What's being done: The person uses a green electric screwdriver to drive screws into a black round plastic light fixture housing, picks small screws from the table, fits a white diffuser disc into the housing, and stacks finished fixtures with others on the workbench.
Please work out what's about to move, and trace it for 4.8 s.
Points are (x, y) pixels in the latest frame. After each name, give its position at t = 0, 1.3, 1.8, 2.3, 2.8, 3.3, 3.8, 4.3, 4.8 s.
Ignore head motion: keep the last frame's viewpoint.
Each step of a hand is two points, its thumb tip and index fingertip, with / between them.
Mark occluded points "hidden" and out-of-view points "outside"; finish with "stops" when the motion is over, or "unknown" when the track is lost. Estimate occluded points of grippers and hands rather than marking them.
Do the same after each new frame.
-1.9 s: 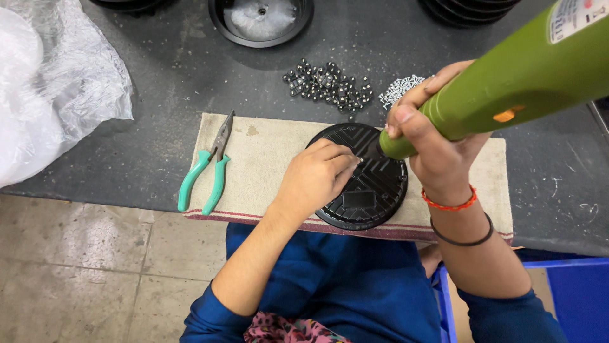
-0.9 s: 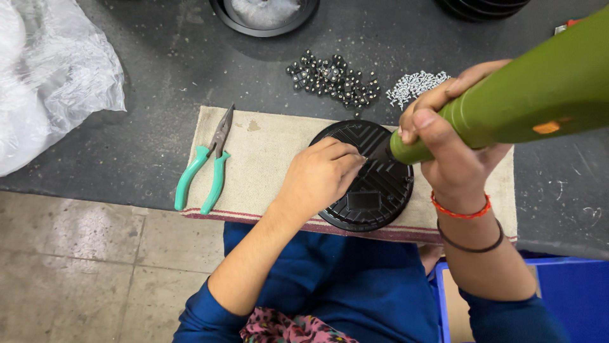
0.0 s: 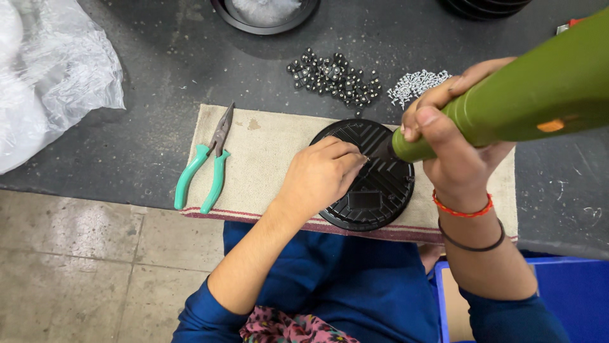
green electric screwdriver: (509, 95) (501, 106) (481, 86) (595, 102) outside stops
black round fixture housing: (362, 175) (362, 175) (362, 175) (367, 201) (375, 176) (360, 174) stops
clear plastic bag of white discs: (50, 76) (50, 76) (50, 76) (50, 76) (50, 76) outside outside outside (73, 106)
small dark metal screw: (366, 158) (360, 162) (360, 162) (368, 186) hidden hidden hidden hidden hidden
left hand: (361, 166)/(361, 160) (331, 153)/(339, 141) (331, 153)/(339, 136) (361, 259)/(357, 201) (331, 139)/(324, 130) outside (18, 74)/outside (16, 53)/outside outside
right hand: (427, 109)/(465, 87) (419, 111)/(453, 90) (396, 110)/(428, 83) (521, 91)/(539, 54) (531, 113)/(505, 114) (423, 141)/(424, 133) (418, 143)/(422, 134) (416, 143)/(421, 134) (413, 145)/(418, 139)

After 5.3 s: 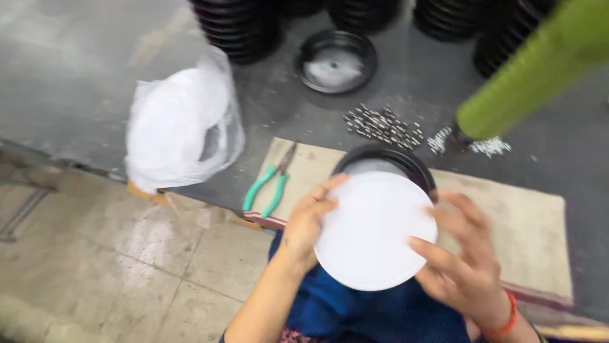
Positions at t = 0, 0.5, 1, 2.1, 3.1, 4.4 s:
black round fixture housing: (383, 170) (383, 170) (383, 196) (404, 227) (405, 225) (421, 231)
white diffuser disc: (375, 231) (403, 235) (432, 221) (418, 248) (411, 246) (415, 264)
left hand: (330, 195)/(344, 175) (392, 261)/(392, 247) (341, 188)/(332, 169) (394, 270)/(395, 223) (391, 265)/(393, 218) (420, 261)/(420, 219)
right hand: (415, 242)/(425, 228) (431, 254)/(431, 237) (474, 234)/(486, 220) (409, 249)/(439, 235) (403, 244)/(433, 234) (421, 253)/(442, 224)

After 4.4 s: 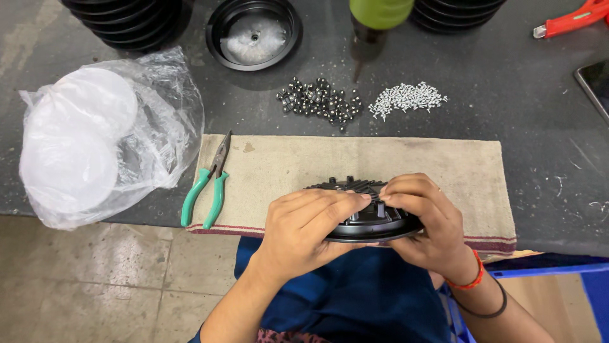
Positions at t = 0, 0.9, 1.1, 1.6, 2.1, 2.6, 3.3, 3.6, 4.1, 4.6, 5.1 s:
green electric screwdriver: (376, 19) (376, 19) (376, 19) (376, 19) (376, 19) (376, 19) (568, 71) (562, 72) (565, 41) outside outside
black round fixture housing: (364, 212) (367, 198) (367, 198) (373, 202) (366, 195) (373, 190) (372, 177) (372, 176) (368, 169) (308, 174) (349, 204)
white diffuser disc: (366, 244) hidden hidden hidden hidden hidden hidden hidden (377, 181) (308, 177) hidden
small silver screw: hidden hidden hidden (400, 144) (378, 201) (382, 196) (381, 178) (382, 177) hidden hidden hidden
left hand: (370, 241)/(362, 198) (370, 218)/(347, 179) (367, 218)/(346, 180) (374, 222)/(361, 184) (381, 219)/(362, 175) (378, 212)/(359, 171) (381, 197)/(355, 158) (383, 196)/(355, 157) (377, 187)/(351, 149) (262, 184)/(262, 156) (341, 230)/(339, 190)
right hand: (374, 227)/(387, 196) (381, 124)/(388, 117) (380, 127)/(384, 96) (406, 152)/(407, 138) (409, 206)/(387, 196) (439, 137)/(440, 113) (500, 97)/(523, 48) (475, 115)/(512, 52) (418, 118)/(458, 58) (348, 183)/(369, 131) (368, 216)/(361, 183)

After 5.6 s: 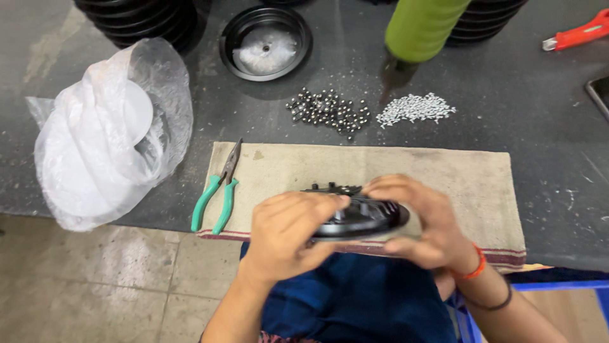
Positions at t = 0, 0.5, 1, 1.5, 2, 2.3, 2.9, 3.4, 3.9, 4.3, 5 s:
green electric screwdriver: (419, 29) (419, 29) (419, 29) (419, 29) (419, 29) (419, 29) (419, 29) (419, 29) (419, 29) (419, 29) (576, 51)
black round fixture housing: (350, 215) (377, 201) (371, 200) (372, 202) (374, 197) (361, 207) (349, 201) (359, 213) (367, 222) (367, 218) (379, 210)
small silver screw: hidden hidden hidden (412, 145) (386, 181) (449, 149) hidden hidden (377, 226) (378, 225) (389, 212)
left hand: (345, 237)/(341, 198) (381, 222)/(369, 179) (375, 218)/(360, 176) (374, 225)/(362, 181) (374, 218)/(359, 174) (355, 228)/(340, 185) (349, 215)/(330, 178) (355, 232)/(343, 194) (366, 240)/(367, 200) (372, 238)/(368, 195) (389, 231)/(374, 188)
right hand: (389, 228)/(380, 191) (412, 120)/(419, 112) (411, 120)/(416, 99) (429, 151)/(423, 140) (413, 184)/(400, 173) (467, 156)/(455, 145) (379, 216)/(380, 209) (405, 201)/(406, 191) (411, 239)/(391, 223) (412, 239)/(388, 223) (469, 113)/(481, 70)

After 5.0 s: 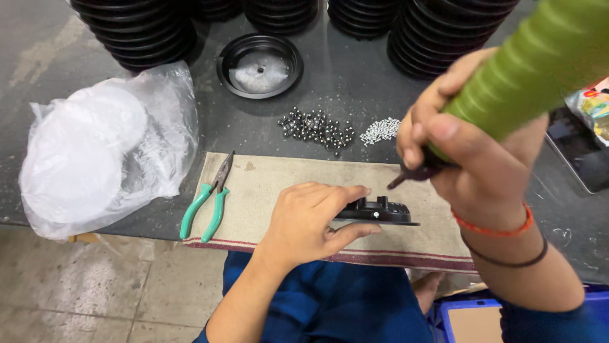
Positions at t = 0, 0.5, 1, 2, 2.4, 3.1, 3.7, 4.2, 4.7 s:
green electric screwdriver: (519, 81) (520, 108) (514, 107) (509, 81) (499, 72) (395, 52) stops
black round fixture housing: (366, 212) (365, 211) (365, 210) (359, 198) (351, 206) (405, 216) outside outside hidden
white diffuser disc: hidden hidden hidden (372, 213) (390, 216) (410, 219) outside hidden hidden
left hand: (375, 232)/(363, 192) (377, 231)/(364, 189) (378, 230)/(367, 189) (373, 218)/(360, 178) (364, 228)/(350, 187) (375, 231)/(361, 201) (316, 222)/(312, 205) (317, 222)/(314, 206) (321, 216)/(318, 202)
right hand: (443, 121)/(450, 89) (447, 154)/(456, 113) (433, 158)/(447, 118) (400, 163)/(423, 131) (422, 162)/(421, 112) (429, 219)/(430, 186) outside outside unknown

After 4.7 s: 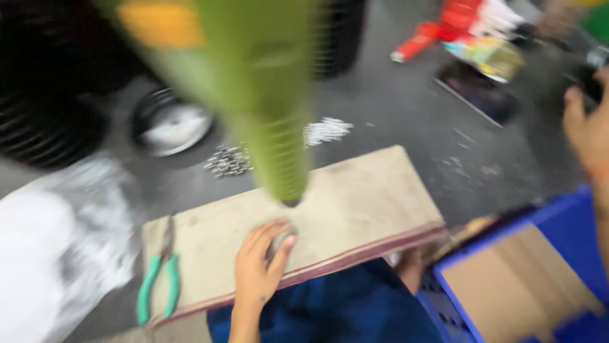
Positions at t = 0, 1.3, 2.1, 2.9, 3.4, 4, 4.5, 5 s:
green electric screwdriver: (252, 81) (252, 81) (252, 81) (252, 81) (252, 81) (283, 97) (308, 126) (297, 119)
black round fixture housing: (171, 122) (228, 214) (303, 233) (303, 233) (303, 222) (303, 217) stops
left hand: (288, 238)/(281, 225) (211, 258)/(195, 237) (287, 342)/(262, 255) (284, 285)/(269, 241) (270, 216)/(262, 200) (214, 169)/(210, 150) (237, 173)/(234, 161) (225, 172)/(224, 163)

